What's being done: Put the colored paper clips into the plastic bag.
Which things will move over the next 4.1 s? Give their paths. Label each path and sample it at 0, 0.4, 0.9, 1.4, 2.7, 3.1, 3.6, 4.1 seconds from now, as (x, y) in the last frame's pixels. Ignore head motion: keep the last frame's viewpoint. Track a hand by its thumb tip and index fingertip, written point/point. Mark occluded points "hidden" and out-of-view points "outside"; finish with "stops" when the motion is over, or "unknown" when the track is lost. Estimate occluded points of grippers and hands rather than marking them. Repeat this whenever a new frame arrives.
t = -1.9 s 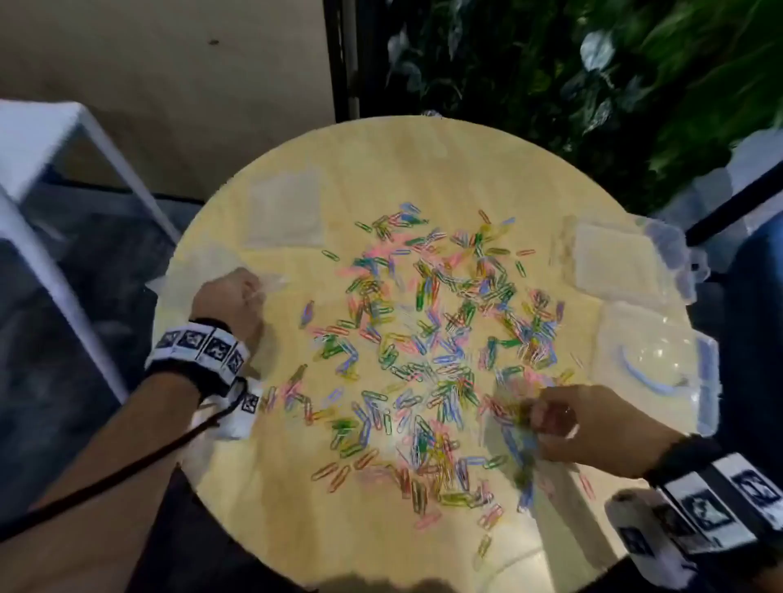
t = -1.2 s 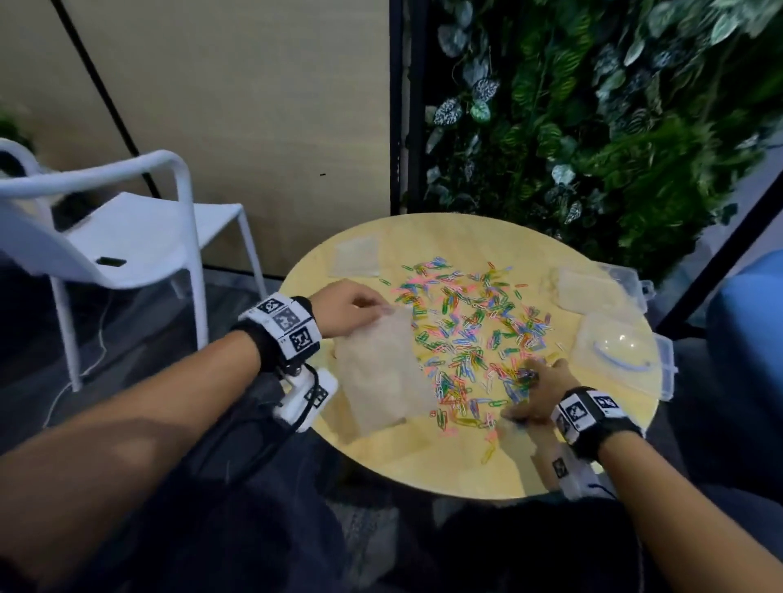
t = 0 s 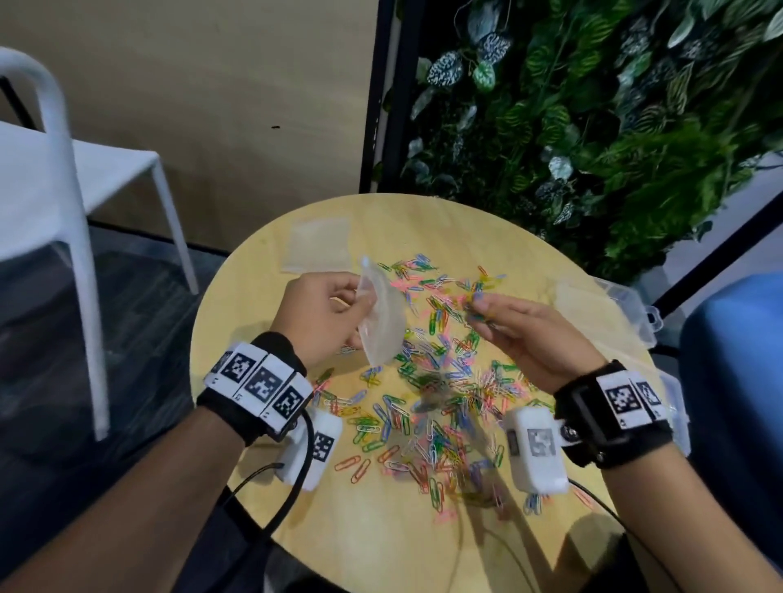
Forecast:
clear plastic zip bag: (383, 318) (391, 334) (375, 296) (275, 271) (310, 344) (322, 356) (333, 348) (325, 356)
bunch of colored paper clips: (472, 302) (381, 292) hidden hidden hidden hidden hidden hidden
bunch of colored paper clips: hidden hidden hidden hidden (351, 309) (338, 335) hidden hidden
left hand: (367, 295)/(376, 296) (367, 300)/(395, 305) (371, 286)/(389, 281) (244, 246)/(262, 228) (313, 312)/(331, 300) (327, 320)/(342, 304) (332, 310)/(349, 299) (327, 321)/(346, 309)
right hand: (483, 304)/(472, 302) (393, 294)/(387, 290) (382, 302)/(372, 287) (330, 294)/(312, 300) (362, 306)/(358, 305) (343, 346)/(334, 326) (379, 323)/(363, 322) (373, 452)/(351, 414)

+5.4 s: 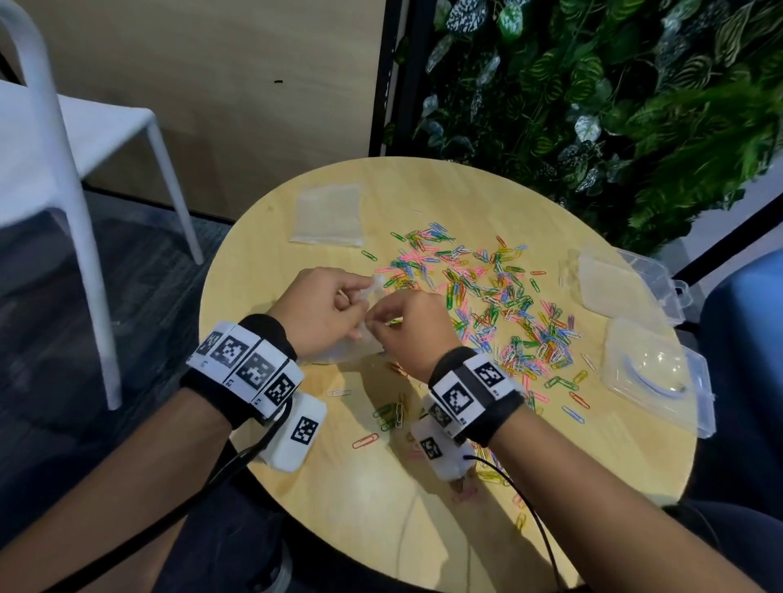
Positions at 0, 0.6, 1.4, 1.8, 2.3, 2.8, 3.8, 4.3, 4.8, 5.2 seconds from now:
clear plastic zip bag: (351, 342) (344, 327) (357, 342) (362, 348) (371, 336) (381, 343) (360, 337) (346, 347) (330, 334) (341, 340)
bunch of colored paper clips: hidden hidden (450, 322) (381, 312) hidden hidden hidden hidden hidden hidden
bunch of colored paper clips: hidden hidden hidden hidden hidden (542, 468) (410, 308) hidden hidden hidden
left hand: (361, 300)/(373, 278) (348, 291)/(363, 269) (363, 308)/(378, 287) (378, 302)/(384, 283) (371, 307)/(386, 288) (389, 308)/(397, 287) (361, 304)/(375, 283) (351, 302)/(364, 283) (336, 292)/(348, 277) (349, 299)/(364, 283)
right hand: (374, 321)/(367, 323) (365, 465)/(337, 427) (452, 320)/(453, 312) (381, 323)/(370, 314) (436, 342)/(411, 339) (540, 474)/(573, 428) (411, 312)/(404, 305) (369, 317)/(355, 317) (418, 498)/(384, 451) (468, 443)/(452, 441)

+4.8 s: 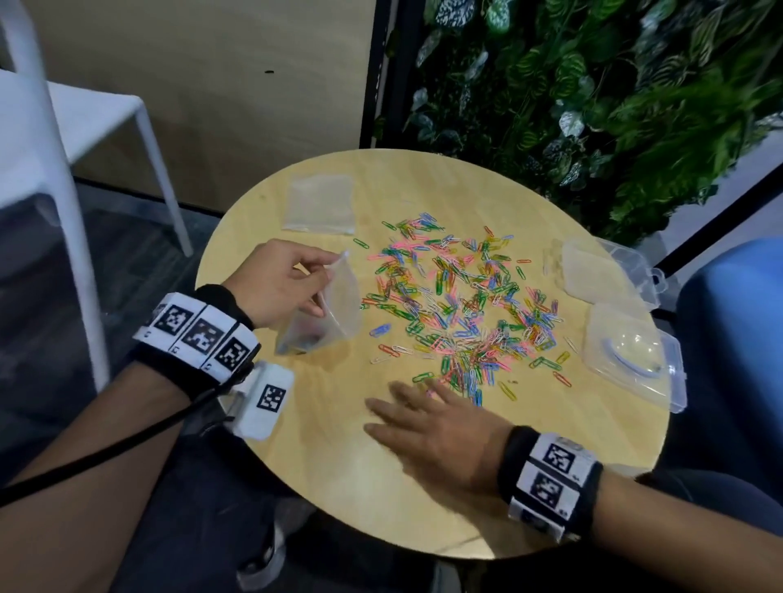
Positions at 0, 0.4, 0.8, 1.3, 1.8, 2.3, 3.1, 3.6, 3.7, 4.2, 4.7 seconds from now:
clear plastic zip bag: (325, 314) (336, 319) (345, 325) (335, 331) (317, 295) (293, 284) (335, 314) (331, 325) (331, 326) (324, 318) (364, 375)
bunch of colored paper clips: hidden (436, 400) (446, 306) (356, 298) hidden hidden hidden hidden hidden hidden hidden
bunch of colored paper clips: hidden hidden hidden hidden hidden hidden (377, 269) (356, 298) hidden hidden hidden
left hand: (331, 272)/(342, 259) (344, 279)/(358, 265) (357, 287)/(369, 274) (360, 274)/(367, 267) (308, 242)/(321, 240) (282, 231)/(296, 228) (347, 264)/(358, 262) (352, 268)/(355, 261) (349, 268)/(353, 260) (340, 272)/(351, 270) (374, 343)/(390, 327)
right hand: (410, 470)/(377, 426) (458, 419)/(442, 418) (443, 312)/(442, 306) (366, 306)/(349, 295) (408, 248)/(384, 244) (367, 352)/(343, 308) (383, 266)/(381, 260) (364, 290)/(353, 286) (364, 302)/(354, 286) (413, 382)/(396, 360) (443, 333)/(438, 327)

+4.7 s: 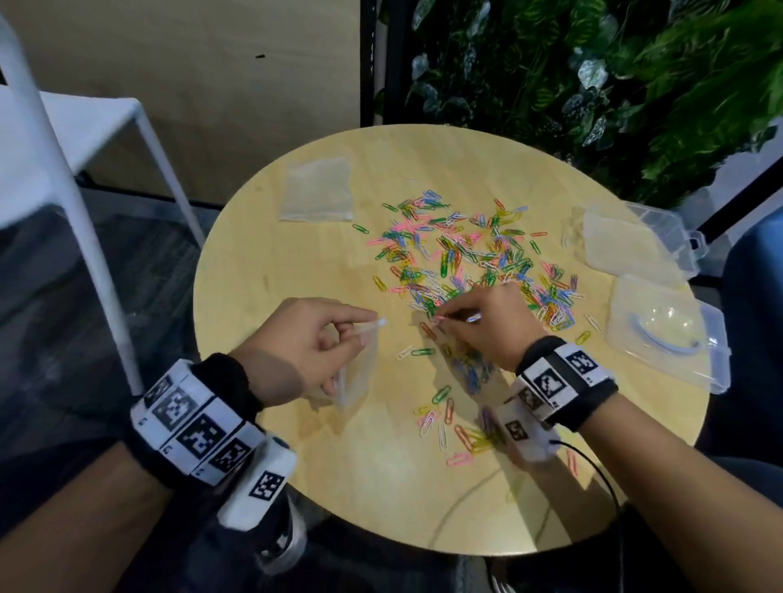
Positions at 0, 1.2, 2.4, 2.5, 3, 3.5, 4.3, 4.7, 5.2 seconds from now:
clear plastic zip bag: (355, 369) (405, 348) (386, 355) (383, 358) (389, 360) (350, 333) (352, 347) (383, 334) (388, 346)
bunch of colored paper clips: (447, 320) (443, 311) (415, 309) (407, 315) hidden hidden hidden hidden hidden
bunch of colored paper clips: hidden hidden hidden hidden hidden hidden (457, 336) (413, 321) hidden
left hand: (363, 335)/(380, 318) (401, 322)/(408, 291) (394, 303)/(405, 296) (393, 304)/(408, 306) (405, 317)/(411, 294) (360, 284)/(387, 276) (368, 300)/(382, 296) (385, 293)/(406, 285) (395, 297)/(408, 285)
right hand: (443, 320)/(439, 313) (460, 305)/(435, 298) (421, 307)/(414, 305) (410, 310)/(412, 315) (404, 338)/(388, 331) (436, 318)/(417, 307) (469, 331)/(462, 331) (422, 323)/(412, 315) (397, 327)/(394, 338)

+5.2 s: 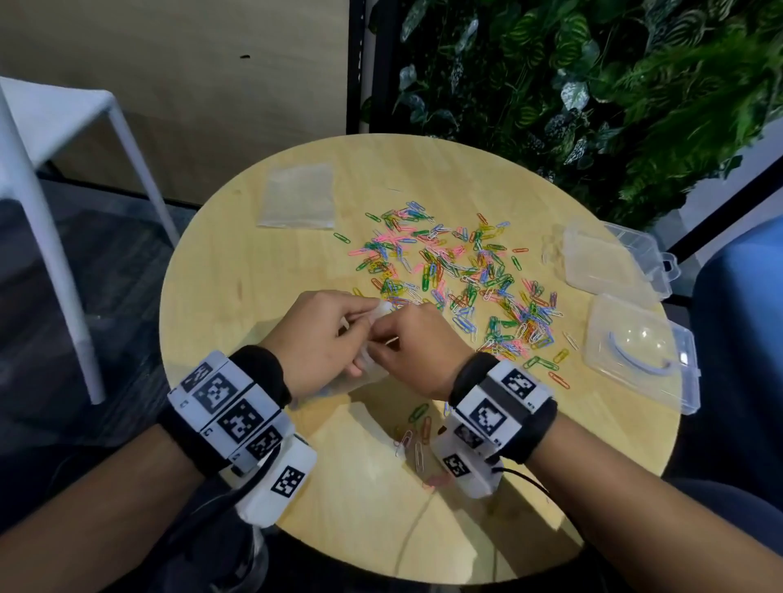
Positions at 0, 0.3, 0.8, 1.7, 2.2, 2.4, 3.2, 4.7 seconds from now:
clear plastic zip bag: (365, 363) (357, 373) (347, 390) (357, 381) (356, 380) (357, 381) (333, 364) (342, 356)
bunch of colored paper clips: hidden (455, 457) (448, 460) (450, 344) (370, 358) hidden hidden hidden
bunch of colored paper clips: hidden hidden hidden hidden hidden hidden (401, 419) (366, 324)
left hand: (373, 313)/(387, 300) (359, 325)/(375, 327) (356, 343)/(375, 317) (365, 336)/(381, 338) (363, 330)/(380, 326) (370, 324)/(382, 323) (344, 318)/(363, 311) (345, 308)/(359, 297)
right hand: (374, 344)/(370, 355) (469, 400)/(477, 358) (415, 497)/(459, 381) (453, 337)/(453, 331) (376, 364)/(365, 348) (372, 360)/(363, 367) (399, 463)/(404, 407) (371, 317)/(364, 316)

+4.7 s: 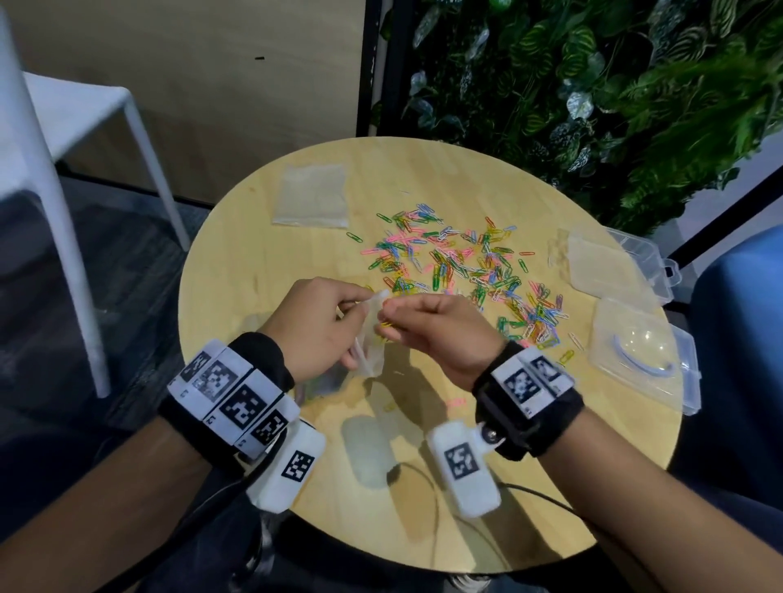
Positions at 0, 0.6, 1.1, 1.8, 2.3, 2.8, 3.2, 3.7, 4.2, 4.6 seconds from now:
clear plastic zip bag: (361, 348) (342, 340) (345, 340) (378, 357) (389, 341) (345, 326) (313, 293) (364, 321) (366, 323) (352, 319)
bunch of colored paper clips: hidden hidden hidden (440, 272) (396, 327) hidden hidden hidden hidden hidden
bunch of colored paper clips: hidden hidden hidden hidden hidden (419, 201) (400, 220) (389, 231) (426, 226) (391, 298)
left hand: (365, 303)/(377, 293) (343, 298)/(355, 278) (352, 307)/(377, 284) (381, 325)/(393, 312) (401, 304)/(423, 297) (349, 276)/(362, 265) (315, 239)/(327, 230) (368, 296)/(393, 281) (369, 286)/(382, 271) (364, 268)/(377, 258)
right hand: (389, 311)/(382, 311) (383, 271)/(371, 270) (351, 273)/(342, 254) (449, 276)/(438, 264) (395, 324)/(379, 321) (409, 265)/(396, 266) (402, 203)/(413, 188) (400, 229)/(390, 233) (427, 220)/(423, 218) (392, 295)/(377, 293)

